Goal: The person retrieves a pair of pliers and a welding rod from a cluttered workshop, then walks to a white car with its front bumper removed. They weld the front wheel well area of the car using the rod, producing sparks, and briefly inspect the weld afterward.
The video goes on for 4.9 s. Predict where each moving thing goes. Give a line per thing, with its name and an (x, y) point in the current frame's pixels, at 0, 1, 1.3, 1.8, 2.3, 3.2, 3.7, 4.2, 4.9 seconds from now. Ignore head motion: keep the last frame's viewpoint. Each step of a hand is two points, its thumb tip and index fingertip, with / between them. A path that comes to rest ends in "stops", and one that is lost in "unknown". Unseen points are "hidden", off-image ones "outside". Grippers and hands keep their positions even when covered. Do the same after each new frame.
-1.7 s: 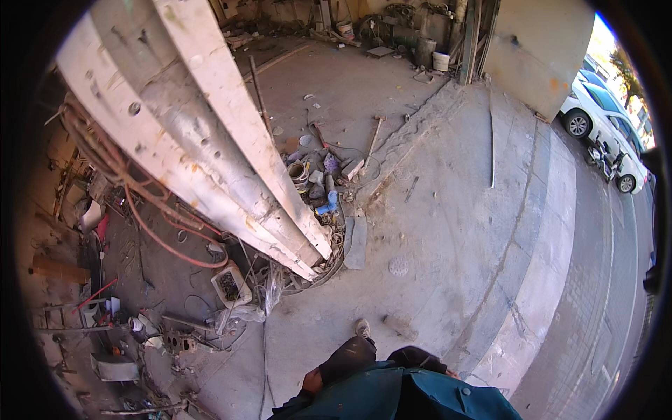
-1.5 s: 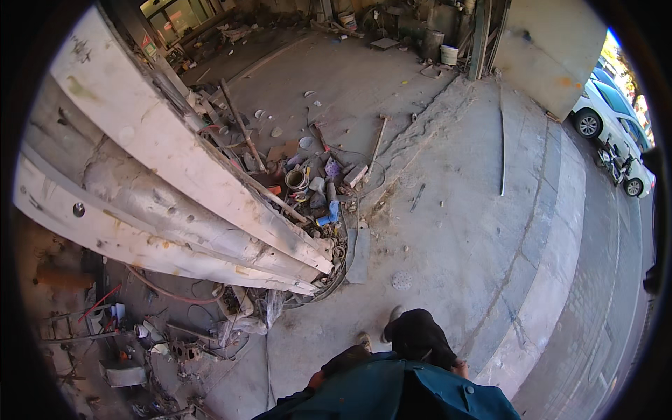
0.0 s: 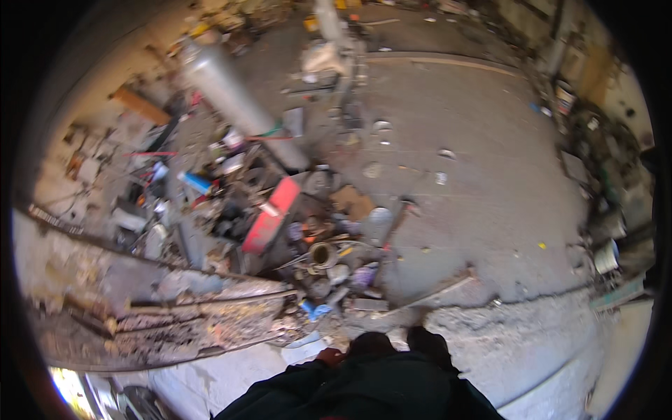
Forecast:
left hand: (345, 355)/(341, 357) (413, 161)/(404, 169) (417, 162)/(413, 163) (441, 114)/(434, 121) (443, 56)/(439, 59) (473, 34)/(470, 35) (480, 33)/(478, 35) (485, 29)/(481, 31) (495, 22)/(493, 23)
right hand: (440, 370)/(440, 367) (514, 232)/(512, 234) (519, 188)/(516, 191) (519, 134)/(517, 136) (515, 106)/(513, 108) (525, 71)/(527, 75) (537, 37)/(537, 40) (541, 23)/(544, 25) (543, 20)/(542, 21)

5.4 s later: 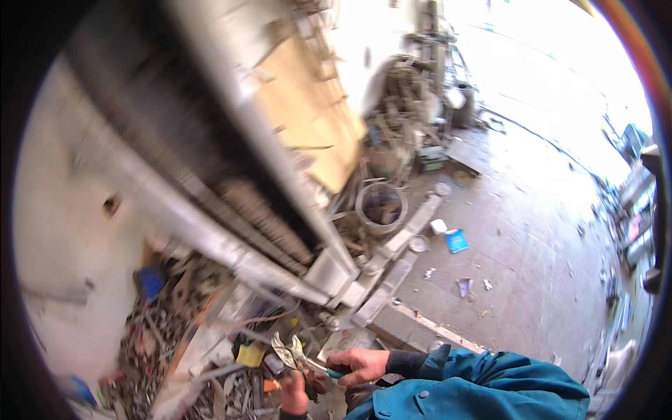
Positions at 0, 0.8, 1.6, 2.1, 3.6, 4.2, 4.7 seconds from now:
green-handled locking pliers: (304, 364) (559, 194) (592, 153) (596, 140) (602, 124) (606, 120) (610, 119)
left hand: (290, 370)/(302, 363) (563, 203)/(554, 193) (589, 153)/(587, 152) (596, 130)/(594, 132) (601, 118)/(601, 119) (606, 114)/(606, 115) (610, 115)/(610, 116)
right hand: (341, 382)/(331, 371) (557, 204)/(554, 197) (590, 159)/(595, 148) (595, 141)/(595, 149) (601, 125)/(598, 123) (605, 121)/(601, 119) (610, 119)/(606, 119)

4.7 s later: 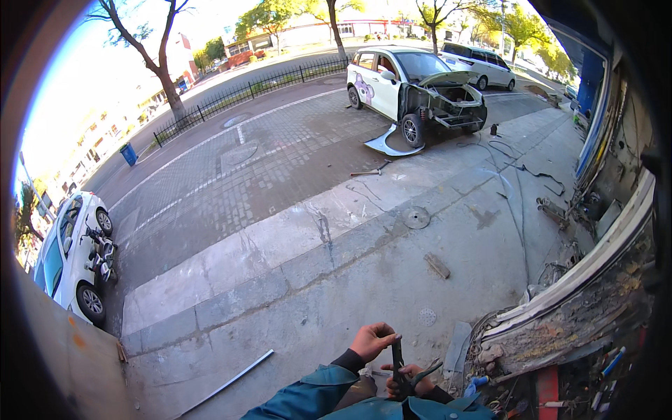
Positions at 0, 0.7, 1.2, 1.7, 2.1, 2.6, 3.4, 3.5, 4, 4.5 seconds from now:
green-handled locking pliers: (402, 380) (398, 252) (410, 198) (408, 162) (412, 145) (423, 112) (425, 106) (425, 106) (422, 102) (414, 106)
left hand: (397, 336)/(395, 336) (387, 217)/(387, 218) (404, 171)/(407, 173) (407, 146)/(407, 148) (414, 133)/(414, 137) (421, 109)/(420, 103) (421, 113)/(417, 109) (422, 114)/(419, 111) (416, 106)/(419, 108) (416, 107)/(419, 101)
right hand: (402, 371)/(381, 370) (395, 248)/(379, 251) (408, 196)/(395, 200) (409, 158)/(397, 163) (412, 143)/(404, 147) (430, 116)/(418, 114) (419, 102)/(421, 104) (418, 100)/(422, 103) (422, 100)/(423, 102) (415, 107)/(415, 112)

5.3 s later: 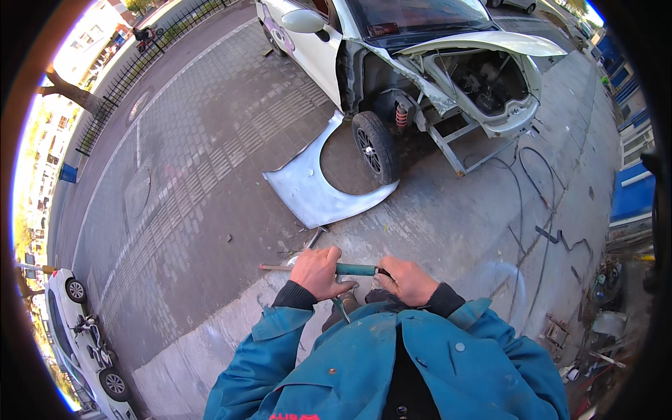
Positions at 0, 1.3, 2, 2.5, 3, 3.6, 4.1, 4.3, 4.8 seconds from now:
green-handled locking pliers: (334, 273) (342, 267) (339, 270) (339, 269) (339, 270) (343, 266) (343, 262) (341, 261) (355, 227)
left hand: (351, 282)/(333, 262) (350, 273)/(337, 264) (350, 279)/(333, 268) (349, 277)/(333, 267) (350, 278)/(332, 268) (353, 274)/(335, 264) (354, 270)/(337, 259) (352, 270)/(335, 259) (359, 240)/(351, 213)
right hand: (379, 280)/(382, 274) (377, 264)/(381, 278) (378, 276)/(384, 279) (382, 273)/(385, 280) (385, 271)/(387, 276) (384, 272)/(388, 278) (388, 262)/(389, 268) (381, 264)/(382, 272) (354, 247)/(341, 238)

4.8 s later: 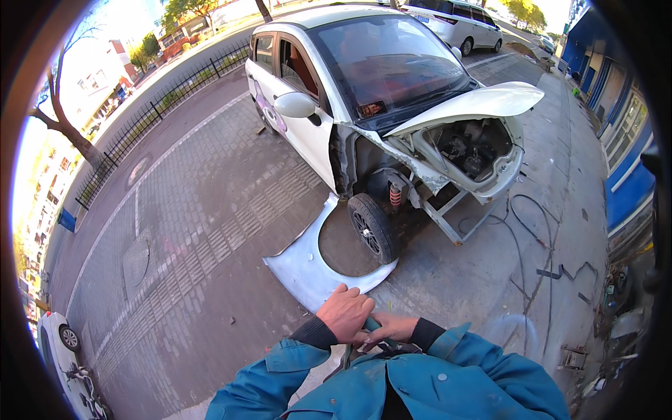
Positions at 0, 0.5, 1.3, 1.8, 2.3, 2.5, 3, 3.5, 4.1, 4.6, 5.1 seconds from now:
green-handled locking pliers: (364, 323) (360, 265) (373, 207) (365, 188) (361, 179) (361, 182) (361, 178) (361, 175) (364, 180) (363, 178) (351, 198)
left hand: (369, 336)/(360, 313) (344, 294)/(344, 285) (357, 230)/(357, 225) (353, 203)/(352, 203) (349, 191)/(348, 190) (349, 191)/(348, 190) (360, 186)/(351, 181) (368, 185)/(348, 179) (362, 185)/(361, 190) (360, 193)/(358, 194) (354, 204)/(352, 185)
right hand: (365, 342)/(351, 333) (370, 287)/(352, 268) (379, 216)/(372, 216) (371, 192)/(367, 194) (367, 183)/(362, 183) (368, 188)/(364, 189) (365, 185)/(358, 185) (363, 177)/(356, 181) (363, 180)/(360, 186) (363, 178)/(364, 184) (353, 203)/(359, 209)

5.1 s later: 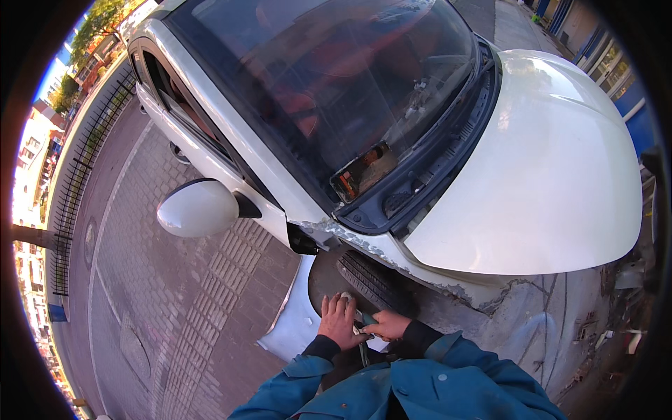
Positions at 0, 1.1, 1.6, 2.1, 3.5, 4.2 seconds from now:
green-handled locking pliers: (358, 322) (374, 317) stops
left hand: (368, 334)/(352, 300) (381, 327)/(360, 306) stops
right hand: (364, 330)/(375, 334) (404, 324)/(400, 325) (409, 322)/(406, 326) (410, 322)/(410, 320) (406, 312)/(404, 328) (401, 323)/(400, 322)

